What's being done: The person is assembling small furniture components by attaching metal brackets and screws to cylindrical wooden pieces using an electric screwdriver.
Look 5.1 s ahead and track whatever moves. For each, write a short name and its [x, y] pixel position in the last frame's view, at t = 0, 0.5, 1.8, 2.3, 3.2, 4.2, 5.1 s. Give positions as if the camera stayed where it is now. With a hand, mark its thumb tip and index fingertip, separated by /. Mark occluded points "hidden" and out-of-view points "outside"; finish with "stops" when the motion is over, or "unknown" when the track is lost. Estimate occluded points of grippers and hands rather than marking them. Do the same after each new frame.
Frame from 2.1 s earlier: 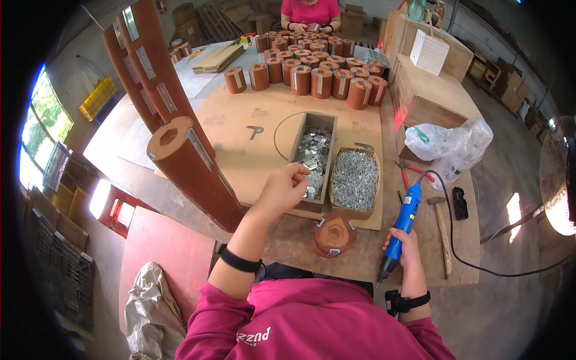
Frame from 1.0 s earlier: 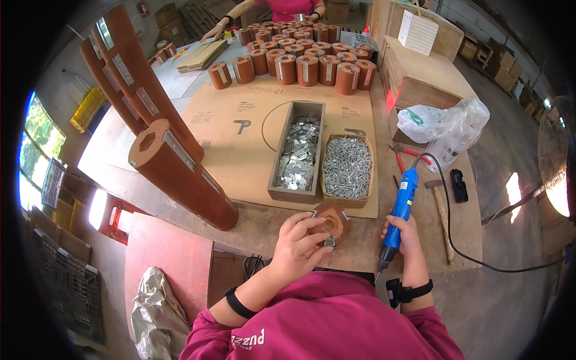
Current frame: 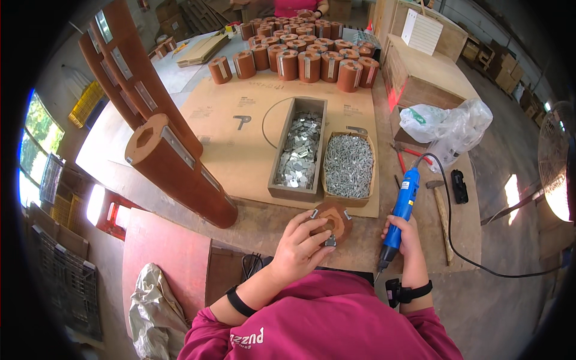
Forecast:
blue electric screwdriver: [400, 216] [399, 214] hidden [466, 192] [473, 240] [415, 174] [380, 143]
small silver screw: hidden hidden hidden [321, 233] [339, 251] hidden hidden
left hand: [328, 249]/[328, 232] [343, 175]/[345, 165] [346, 174]/[345, 177] [314, 237]/[319, 229] [333, 253]/[339, 252] [328, 246]/[334, 228] [348, 235]/[337, 212]

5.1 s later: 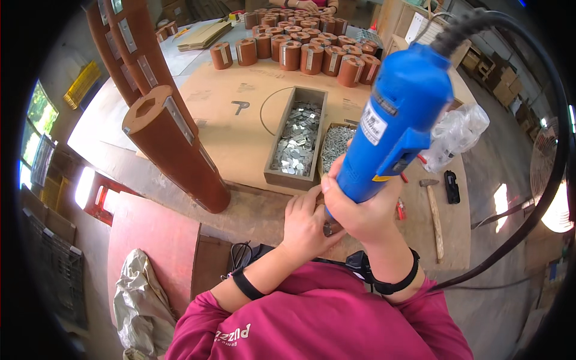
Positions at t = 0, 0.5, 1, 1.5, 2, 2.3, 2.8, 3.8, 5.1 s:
blue electric screwdriver: [387, 130] [391, 136] [440, 177] [398, 212] [392, 212] stops
small square metal bracket: [328, 230] [328, 231] [313, 231] [315, 216] [317, 201] [317, 201] [317, 201] [317, 201] hidden
left hand: [343, 226]/[333, 202] [343, 226]/[333, 201] [324, 240]/[321, 221] [332, 237]/[323, 218] [324, 175]/[314, 158] [304, 156]/[303, 148] [330, 200]/[331, 194] [327, 238]/[329, 221] [328, 237]/[328, 209]
right hand: [331, 179]/[352, 140] [329, 183]/[350, 143] [420, 180]/[428, 157] [391, 210]/[394, 205] [381, 213]/[387, 208] stops

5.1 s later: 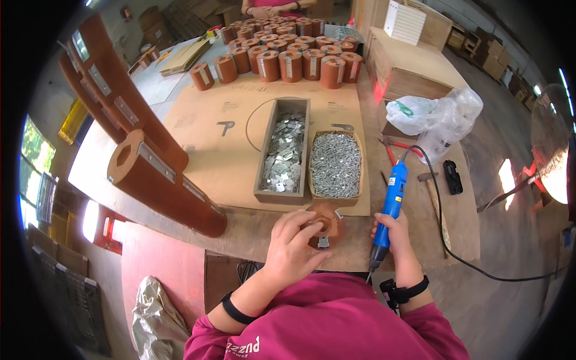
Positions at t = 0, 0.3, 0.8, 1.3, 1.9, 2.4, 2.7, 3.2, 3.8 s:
blue electric screwdriver: [390, 211] [386, 213] [376, 205] [377, 204] [421, 161] [484, 182] [499, 214] [496, 219] [505, 236]
left hand: [326, 251]/[321, 224] [330, 185]/[328, 167] [322, 173]/[320, 166] [319, 174]/[316, 169] [325, 166]/[322, 157] [312, 180]/[316, 172] [316, 216]/[322, 211] [320, 223]/[324, 221] [333, 253]/[335, 250]
right hand: [379, 215]/[386, 209] [375, 217]/[385, 209] [366, 211]/[376, 199] [365, 210]/[375, 198] [398, 192]/[409, 148] [454, 201]/[480, 162] [469, 224]/[487, 204] [465, 233]/[487, 206] [445, 259]/[488, 197]

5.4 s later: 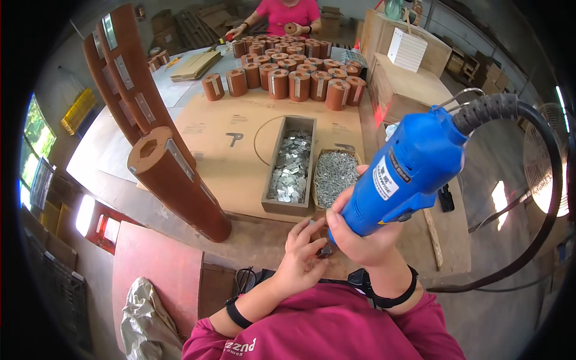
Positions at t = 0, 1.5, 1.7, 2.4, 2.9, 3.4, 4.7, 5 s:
blue electric screwdriver: [392, 180] [375, 163] [370, 164] [372, 166] [374, 166] [411, 217] [379, 222] [378, 222]
small square metal bracket: hidden hidden hidden hidden hidden [315, 218] [340, 229] [340, 229]
small square metal bracket: [326, 249] [328, 248] [328, 247] [328, 247] [328, 248] hidden [314, 228] [314, 228]
left hand: [323, 263]/[328, 242] [339, 252]/[328, 229] [339, 252]/[327, 232] [339, 250]/[328, 231] [338, 251]/[326, 233] [316, 258]/[310, 235] [288, 184]/[283, 177] [287, 181]/[283, 175]
right hand: [334, 214]/[364, 170] [326, 204]/[344, 166] [326, 203]/[344, 167] [329, 201]/[347, 163] [334, 200]/[351, 161] [401, 217]/[407, 205] [368, 227]/[374, 221] unknown

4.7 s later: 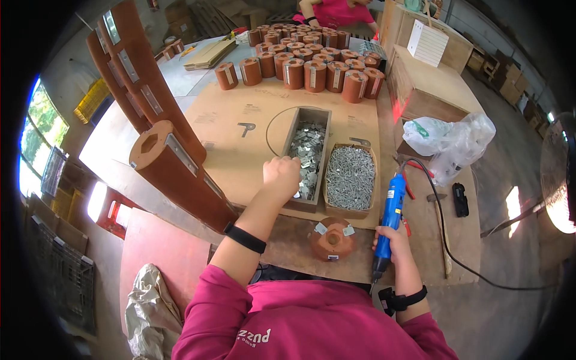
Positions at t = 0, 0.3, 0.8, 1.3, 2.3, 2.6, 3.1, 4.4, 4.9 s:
blue electric screwdriver: [390, 223] [389, 223] [389, 223] [389, 223] [388, 223] [388, 224] [388, 225] [476, 233] [459, 237]
small square metal bracket: hidden [299, 171] [314, 205] [334, 251] [332, 254] stops
small silver screw: hidden hidden hidden hidden hidden hidden hidden [341, 244] [337, 256]
left hand: [298, 178]/[294, 171] [297, 175]/[294, 169] [332, 256]/[338, 252] [332, 259]/[331, 245] [328, 262]/[331, 247] [328, 262]/[331, 248] [341, 220]/[341, 203] [336, 247]/[338, 242] [336, 260]/[336, 253]

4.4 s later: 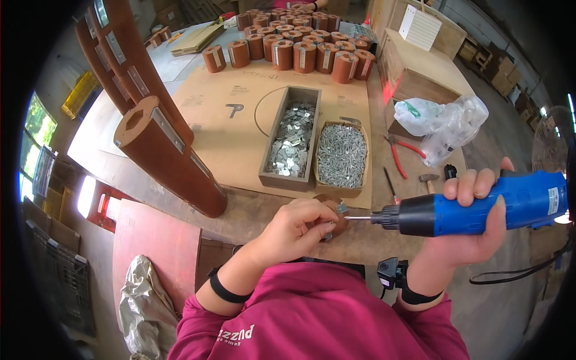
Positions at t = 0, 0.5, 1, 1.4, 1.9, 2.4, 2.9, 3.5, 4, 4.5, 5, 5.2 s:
blue electric screwdriver: [477, 207] [459, 211] [465, 205] [432, 173] [412, 179] [374, 138] [363, 132] [379, 136] [379, 135] [433, 160] [385, 193] [383, 198]
small silver screw: [335, 222] [331, 235] [336, 236] hidden hidden hidden hidden hidden hidden hidden hidden hidden
left hand: [329, 225]/[331, 220] [330, 240]/[330, 232] [331, 238]/[333, 229] [324, 241]/[332, 228] [324, 245]/[331, 225] [338, 237]/[332, 207] [337, 237]/[333, 211] [336, 238]/[328, 215] [335, 238]/[328, 217] [332, 243]/[324, 220] [326, 245]/[321, 204] [323, 243]/[317, 195]
right hand: [501, 207]/[504, 151] [464, 210]/[478, 156] [418, 211]/[453, 153] [358, 193]/[399, 151] [333, 202]/[373, 157] [324, 182]/[338, 156] [316, 183]/[335, 144] [332, 175]/[349, 140] [329, 183]/[349, 143] [414, 157]/[424, 143] [372, 192]/[380, 187] [371, 197]/[376, 196]

